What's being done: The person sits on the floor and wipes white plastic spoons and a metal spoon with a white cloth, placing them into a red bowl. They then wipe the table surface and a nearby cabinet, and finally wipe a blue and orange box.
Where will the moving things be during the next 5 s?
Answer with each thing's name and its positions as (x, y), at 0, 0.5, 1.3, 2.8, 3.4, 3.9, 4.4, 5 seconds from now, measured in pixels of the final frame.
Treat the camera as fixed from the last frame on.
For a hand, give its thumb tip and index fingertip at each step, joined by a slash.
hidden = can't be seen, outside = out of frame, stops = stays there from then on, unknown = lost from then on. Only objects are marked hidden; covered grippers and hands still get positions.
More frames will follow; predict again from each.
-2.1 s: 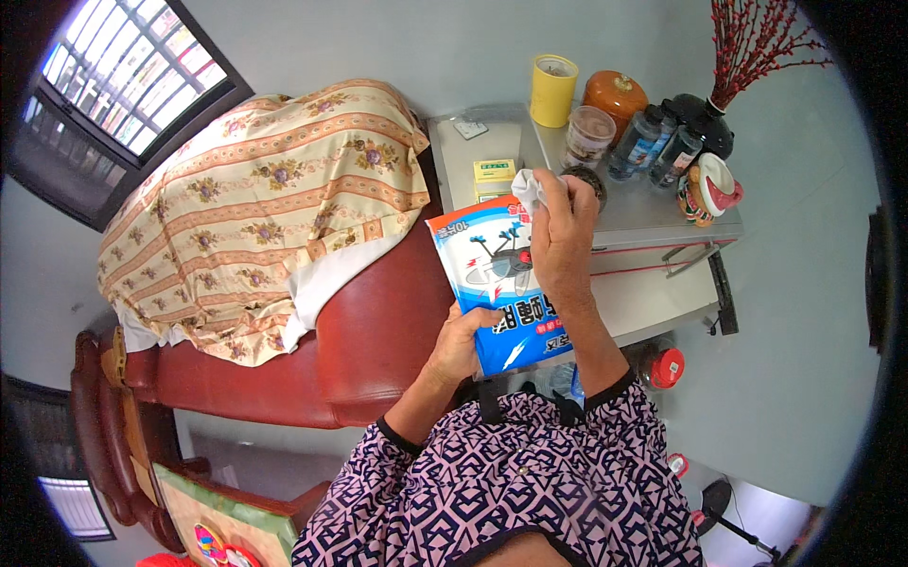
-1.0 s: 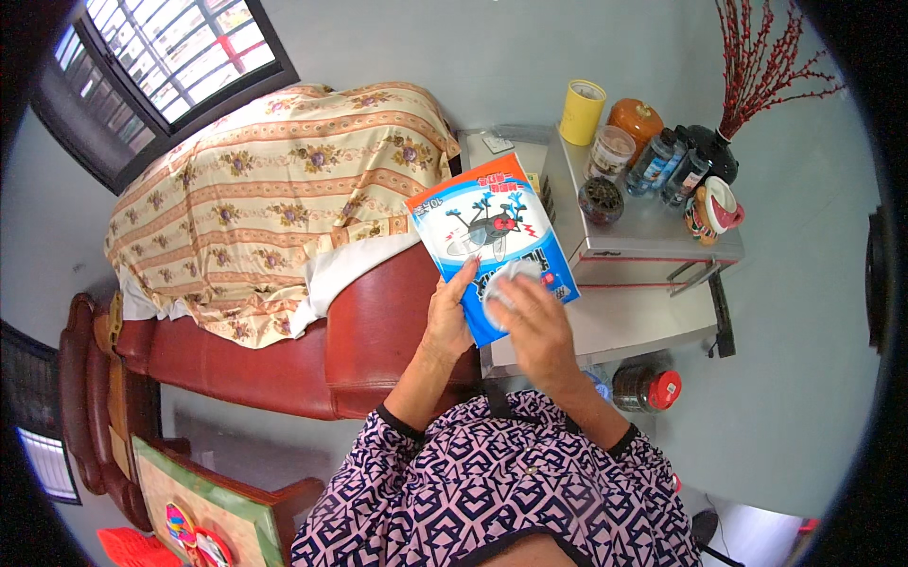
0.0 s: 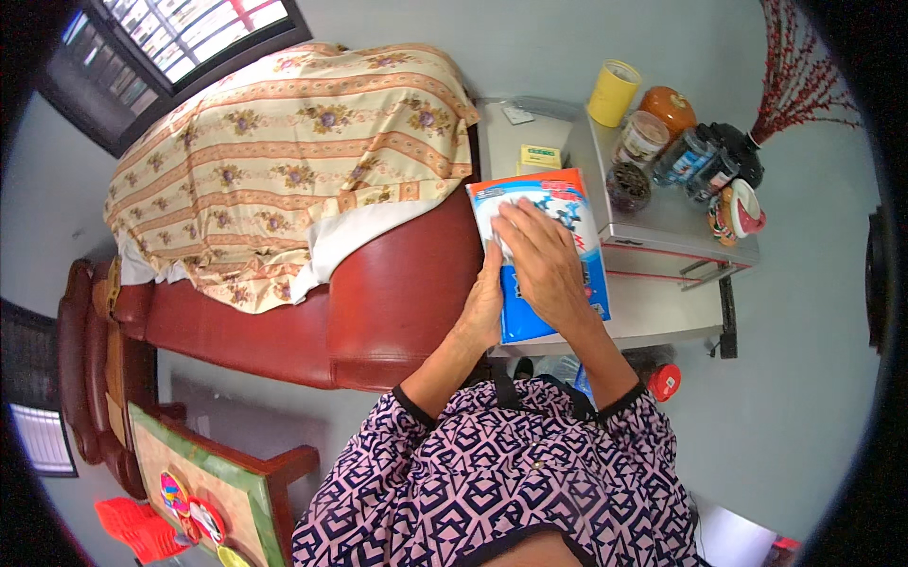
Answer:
blue and orange fly-trap packet: (541, 255) (498, 224) (499, 205) (523, 233) (502, 221) (504, 226) (474, 211) (494, 217)
white wiping cloth: (508, 227) (561, 265) (495, 269) (510, 263) (528, 212) (467, 207) (524, 193) (451, 196)
left hand: (495, 242)/(526, 236) (484, 228)/(491, 215) (454, 215)/(492, 204) (493, 235)/(509, 232) (487, 228)/(499, 221) (447, 216)/(485, 216) (459, 216)/(464, 209) (431, 212)/(481, 205)
right hand: (522, 250)/(506, 220) (572, 280)/(570, 249) (513, 279)/(499, 257) (509, 287)/(512, 261) (539, 231)/(534, 207) (478, 223)/(467, 205) (529, 217)/(521, 192) (464, 220)/(447, 199)

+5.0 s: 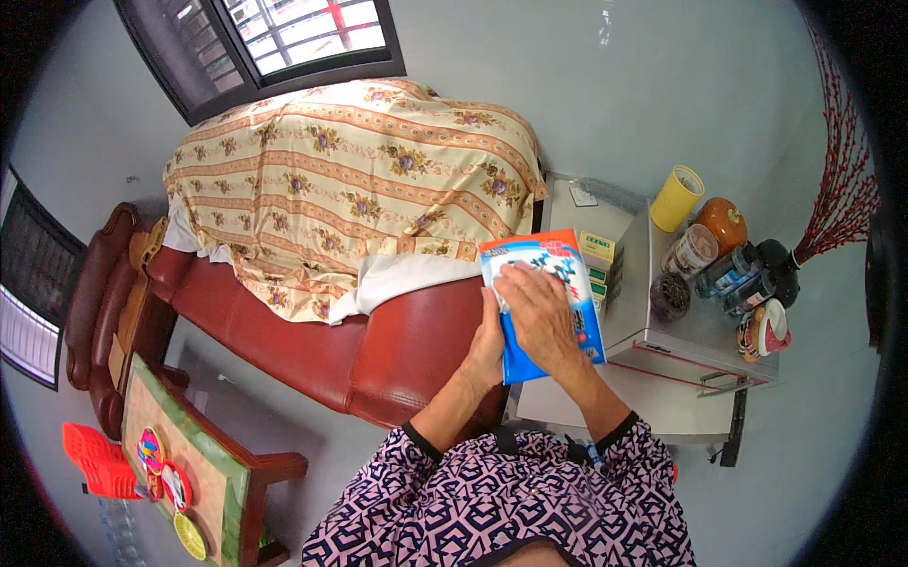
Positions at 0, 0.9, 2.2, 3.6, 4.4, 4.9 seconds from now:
blue and orange fly-trap packet: (542, 305) (544, 303) (541, 326) (526, 319) (519, 314) (517, 314)
white wiping cloth: (509, 279) (611, 310) (510, 317) (546, 372) (510, 344) (544, 377)
left hand: (487, 288)/(533, 289) (530, 310)/(519, 290) (515, 341)/(532, 323) (484, 306)/(526, 302) (473, 301)/(515, 298) (477, 296)/(515, 292)
right hand: (515, 304)/(505, 281) (596, 316)/(597, 294) (516, 319)/(507, 285) (544, 382)/(542, 361) (518, 367)/(509, 343) (543, 394)/(539, 366)

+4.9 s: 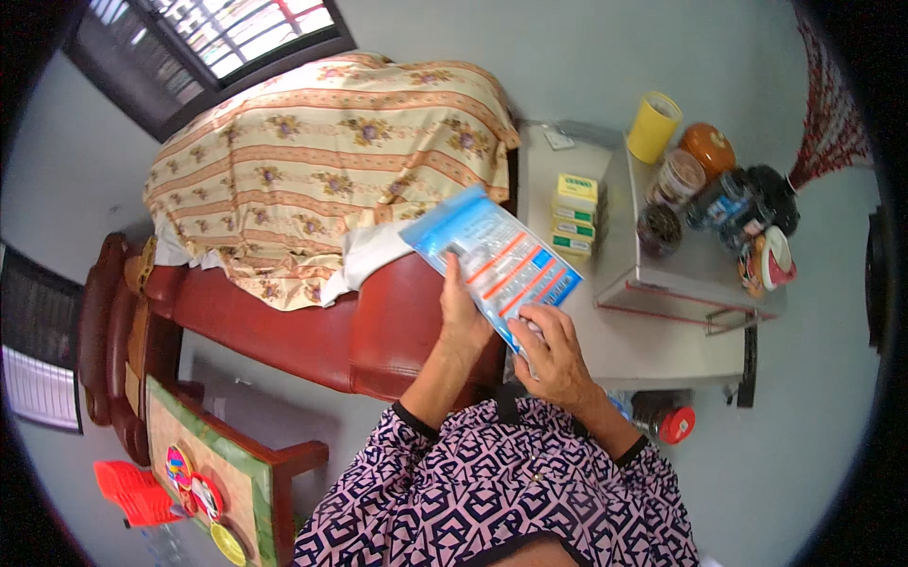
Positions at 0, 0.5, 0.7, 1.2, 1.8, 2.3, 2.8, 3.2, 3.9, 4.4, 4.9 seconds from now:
blue and orange fly-trap packet: (492, 265) (513, 270) (526, 288) (541, 297) (517, 285) (526, 288) (513, 353) (528, 369) (527, 372) (540, 382) (591, 390)
white wiping cloth: (528, 329) (582, 323) (591, 329) (519, 265) (580, 250) (498, 278) (555, 319) (548, 340) (576, 384) (558, 385) (610, 393)
left hand: (447, 252)/(488, 244) (453, 257)/(426, 228) (465, 277)/(464, 259) (488, 294)/(497, 290) (477, 290)/(486, 279) (469, 291)/(477, 281) (473, 333)/(484, 331) (511, 358)/(515, 354) (515, 353)/(516, 348) (530, 361)/(536, 355) (584, 372)/(590, 368)
right hand: (530, 347)/(519, 318) (577, 303)/(575, 285) (587, 304)/(582, 287) (516, 293)/(516, 264) (577, 264)/(586, 239) (493, 310)/(491, 280) (562, 319)/(556, 306) (541, 357)/(532, 327) (566, 389)/(569, 373) (545, 398)/(546, 376) (598, 404)/(606, 376)

